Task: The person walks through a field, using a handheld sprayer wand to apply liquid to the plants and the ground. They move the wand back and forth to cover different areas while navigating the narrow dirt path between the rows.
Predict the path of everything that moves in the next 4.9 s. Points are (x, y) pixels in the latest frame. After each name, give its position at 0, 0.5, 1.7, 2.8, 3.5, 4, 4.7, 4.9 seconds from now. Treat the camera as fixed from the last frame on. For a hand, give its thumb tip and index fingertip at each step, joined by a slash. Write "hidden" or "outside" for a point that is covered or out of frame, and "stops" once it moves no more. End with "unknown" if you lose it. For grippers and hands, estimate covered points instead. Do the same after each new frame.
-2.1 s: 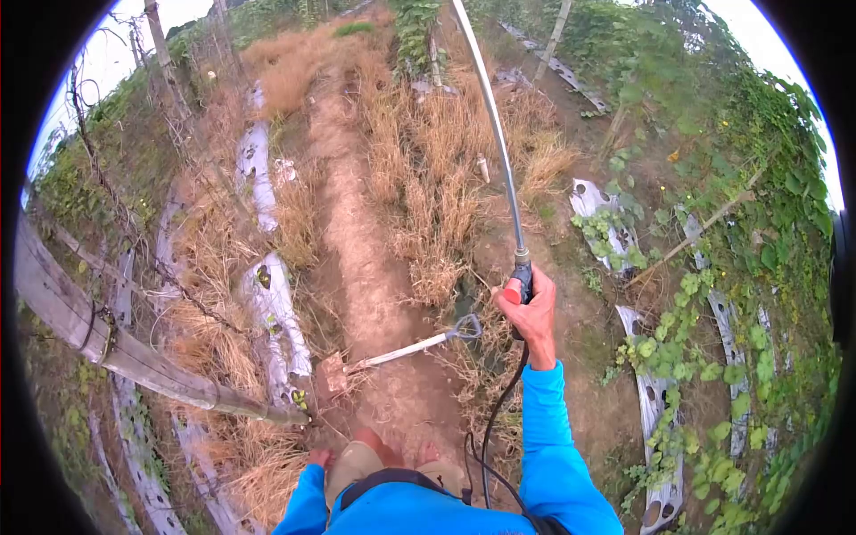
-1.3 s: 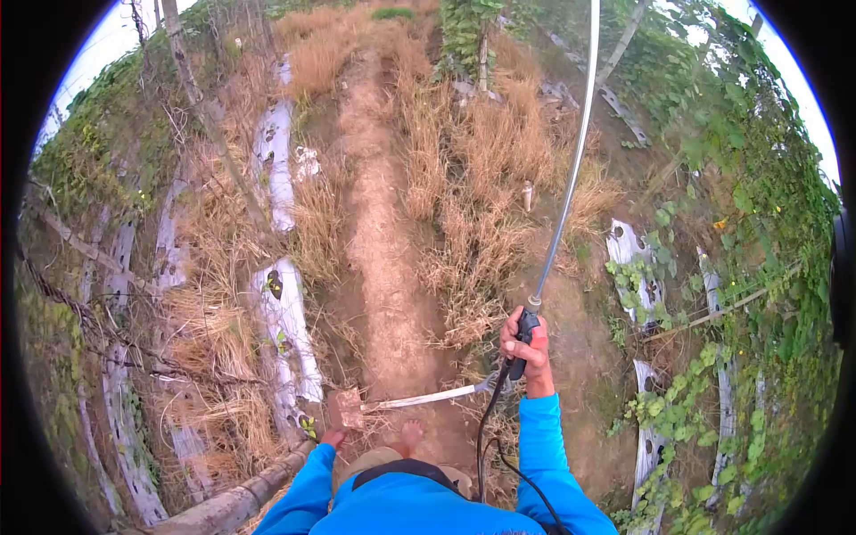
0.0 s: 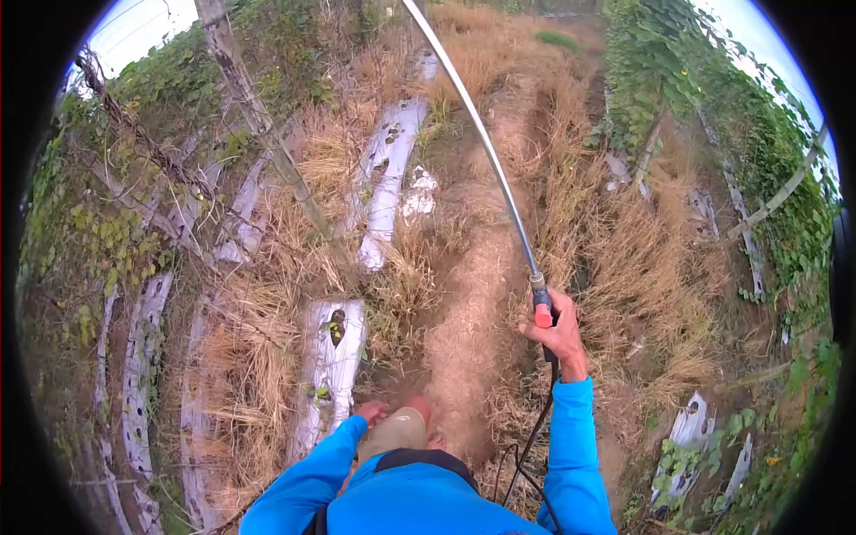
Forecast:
metal sprayer wand with black and red handle: (510, 198) (514, 108) (472, 22) (494, 29) (560, 57) (546, 50) (551, 29) (547, 21)
left hand: (384, 404)/(387, 408) (400, 341)/(403, 348) (447, 190)/(446, 194) (472, 122)/(474, 126) (482, 103)/(482, 107) (487, 113)/(488, 118) (492, 90)/(493, 93) (497, 72)/(498, 74)
right hand: (522, 326)/(539, 311) (496, 204)/(487, 199) (495, 57)/(495, 56) (514, 49)/(516, 48) (563, 76)/(570, 77) (551, 67)/(557, 68) (548, 39)/(553, 40) (548, 32)/(553, 33)

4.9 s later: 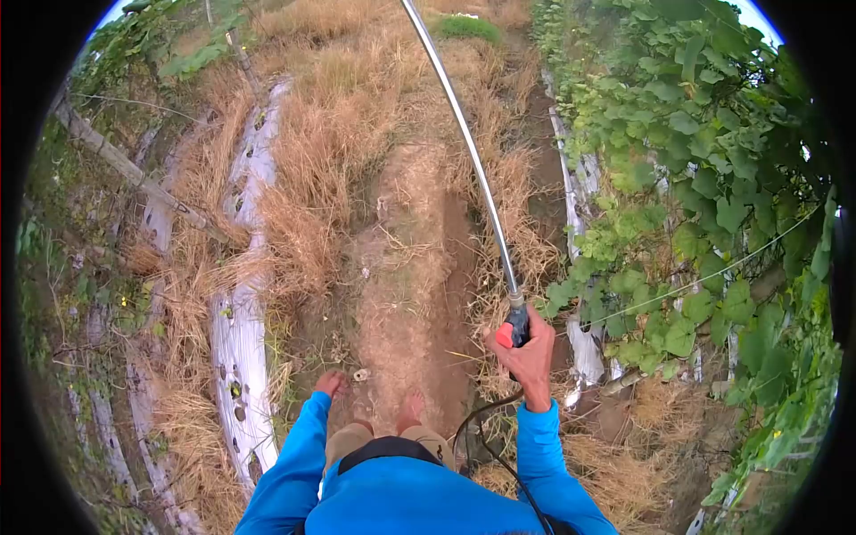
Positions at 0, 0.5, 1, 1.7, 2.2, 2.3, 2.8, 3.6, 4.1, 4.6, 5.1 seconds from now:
metal sprayer wand with black and red handle: (487, 194) (534, 150) (484, 85) (442, 12) (408, 31) (424, 20) outside outside (427, 1) (494, 10) (506, 1)
left hand: (340, 371)/(343, 376) (341, 339)/(347, 344) (371, 240)/(372, 247) (332, 218)/(332, 230) (365, 203)/(363, 214) (363, 206)/(361, 218) (367, 212)/(367, 224) (372, 142)/(374, 150) (383, 98)/(382, 102) (400, 88)/(401, 94) (417, 66)/(418, 68)
right hand: (490, 331)/(514, 326) (521, 251)/(538, 252) (481, 140)/(486, 145) (447, 61)/(436, 70) (459, 78)/(450, 90) (458, 76)/(448, 88) (461, 53)/(451, 62) (445, 16)/(438, 23) (453, 23)/(454, 25) (488, 26)/(494, 28) (488, 16)/(493, 17)

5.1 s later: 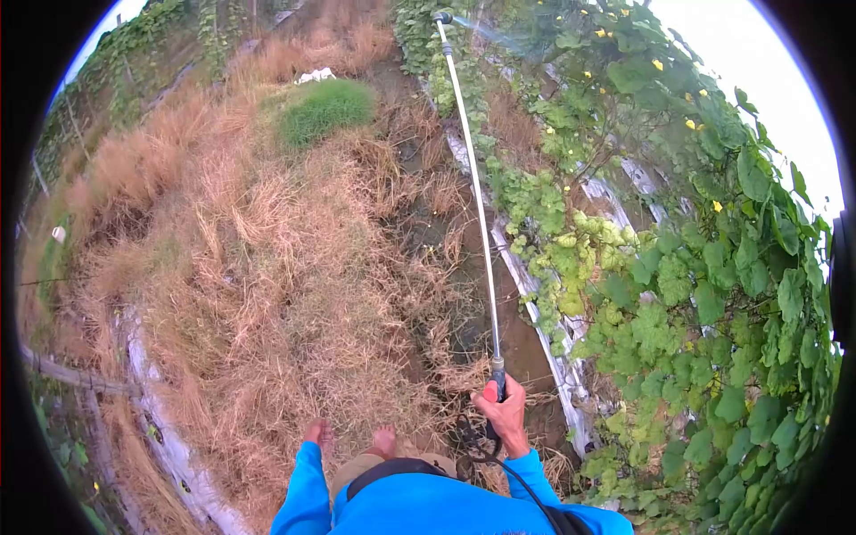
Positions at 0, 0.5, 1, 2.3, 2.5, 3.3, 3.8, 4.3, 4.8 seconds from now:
metal sprayer wand with black and red handle: (483, 227) (406, 113) (372, 67) (352, 30) (347, 28) outside (349, 3) outside (336, 6)
left hand: (322, 419)/(326, 423) (311, 372)/(319, 377) (276, 291)/(281, 299) (279, 195)/(280, 195) (271, 194)/(275, 198) (284, 144)/(284, 146) (279, 109)/(281, 113) (273, 76)/(275, 80) (275, 73)/(276, 76)
right hand: (475, 394)/(491, 392) (427, 239)/(447, 235) (431, 138)/(446, 139) (347, 65)/(356, 63) (346, 58)/(355, 57) (349, 24)/(353, 23) (339, 25)/(343, 24) (342, 10)/(347, 9) (333, 14)/(339, 12)

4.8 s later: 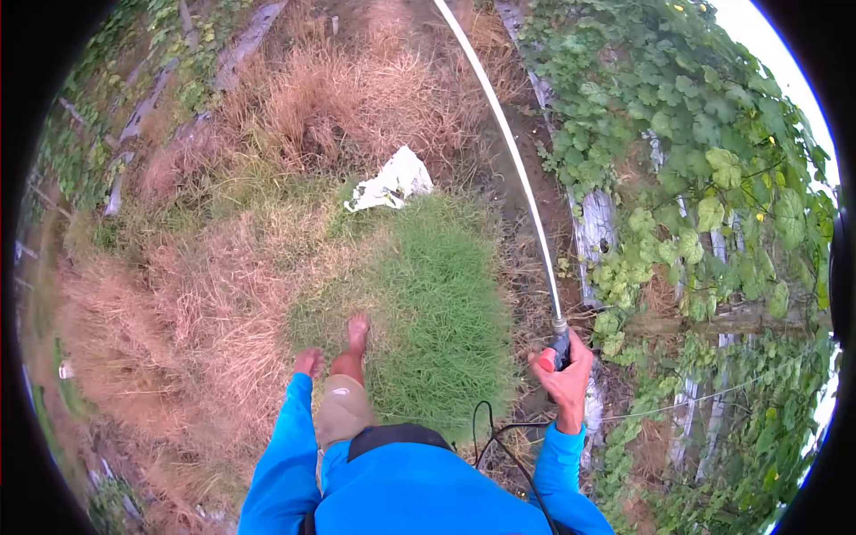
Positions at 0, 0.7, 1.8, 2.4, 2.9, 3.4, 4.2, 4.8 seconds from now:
metal sprayer wand with black and red handle: (531, 201) outside (390, 8) outside outside outside outside outside
left hand: (315, 347)/(320, 352) (349, 237)/(356, 240) (300, 277)/(303, 284) (321, 177)/(321, 183) (337, 85)/(342, 89) (341, 16)/(345, 20) (333, 12)/(336, 14) (342, 7)/(346, 11)
right hand: (533, 355)/(557, 354) (357, 125)/(390, 116) (389, 96)/(380, 106) (385, 3)/(373, 8) outside outside outside outside

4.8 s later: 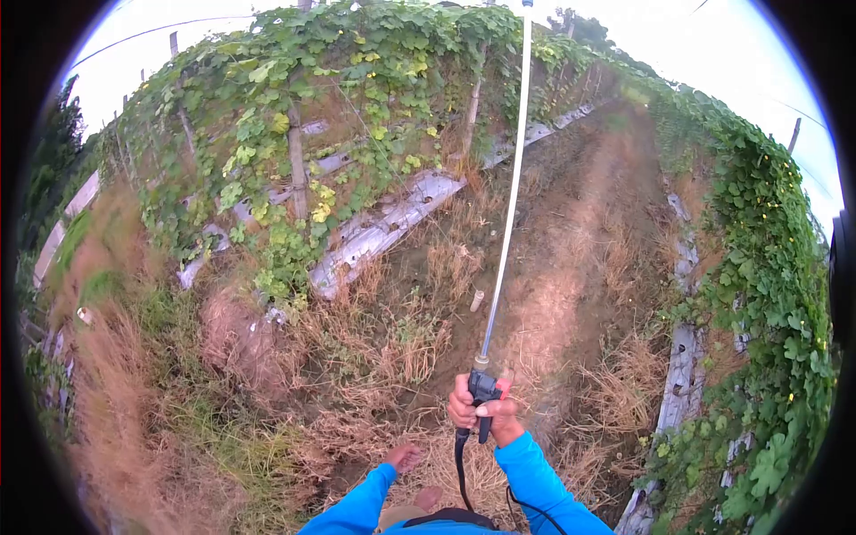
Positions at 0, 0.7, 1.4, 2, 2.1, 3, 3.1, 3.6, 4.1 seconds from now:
metal sprayer wand with black and red handle: (510, 227) (510, 121) (556, 133) (529, 214) (511, 220) (697, 324) (697, 329) (724, 384) (732, 418)
left hand: (414, 444)/(420, 451) (418, 460)/(424, 466) (404, 477)/(410, 483) (432, 465)/(435, 472) (437, 465)/(439, 472) (481, 455)/(480, 461) (481, 450)/(481, 458) (503, 419)/(502, 428) (512, 391)/(510, 400)
right hand: (485, 412)/(473, 400) (531, 225)/(516, 225) (542, 201)/(540, 207) (540, 338)/(550, 335) (543, 374)/(552, 368) (670, 428)/(676, 427) (662, 444)/(667, 445) (640, 457)/(646, 464) (648, 456)/(649, 463)

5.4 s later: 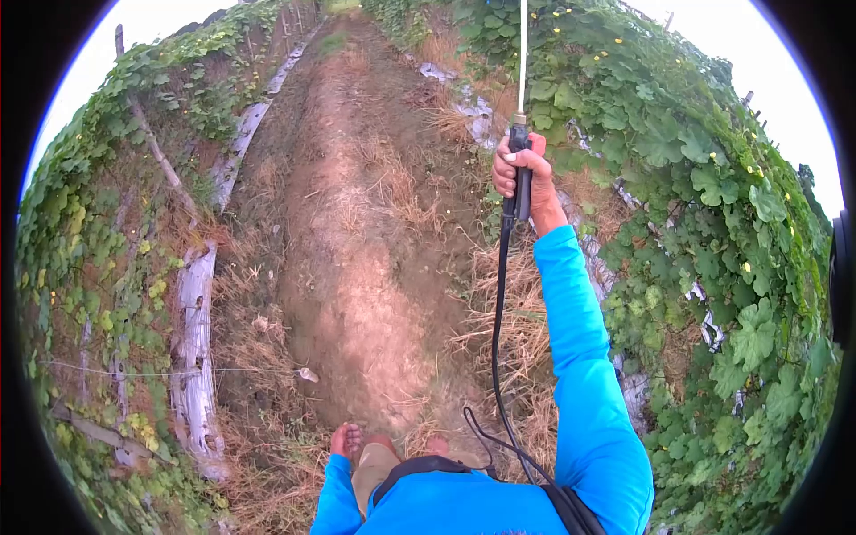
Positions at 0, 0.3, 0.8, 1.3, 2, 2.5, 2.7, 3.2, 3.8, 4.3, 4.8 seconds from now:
metal sprayer wand with black and red handle: (522, 83) (508, 91) (468, 56) (421, 62) (319, 83) (284, 68) (271, 57) (259, 39) (249, 26) (262, 18) (289, 33)
left hand: (342, 422)/(355, 428) (344, 410)/(356, 416) (352, 342)/(363, 352) (331, 310)/(341, 317) (314, 283)/(324, 293) (296, 247)/(304, 258) (297, 246)/(305, 257) (294, 232)/(301, 241) (286, 226)/(296, 235) (289, 234)/(299, 243) (294, 237)/(304, 247)
right hand: (511, 156)/(510, 158) (496, 174)/(493, 171) (457, 109)/(462, 109) (404, 129)/(412, 128) (318, 152)/(314, 157) (304, 119)/(298, 124) (294, 92)/(289, 98) (280, 53)/(274, 60) (260, 36)/(258, 42) (268, 28)/(267, 35) (295, 50)/(294, 53)

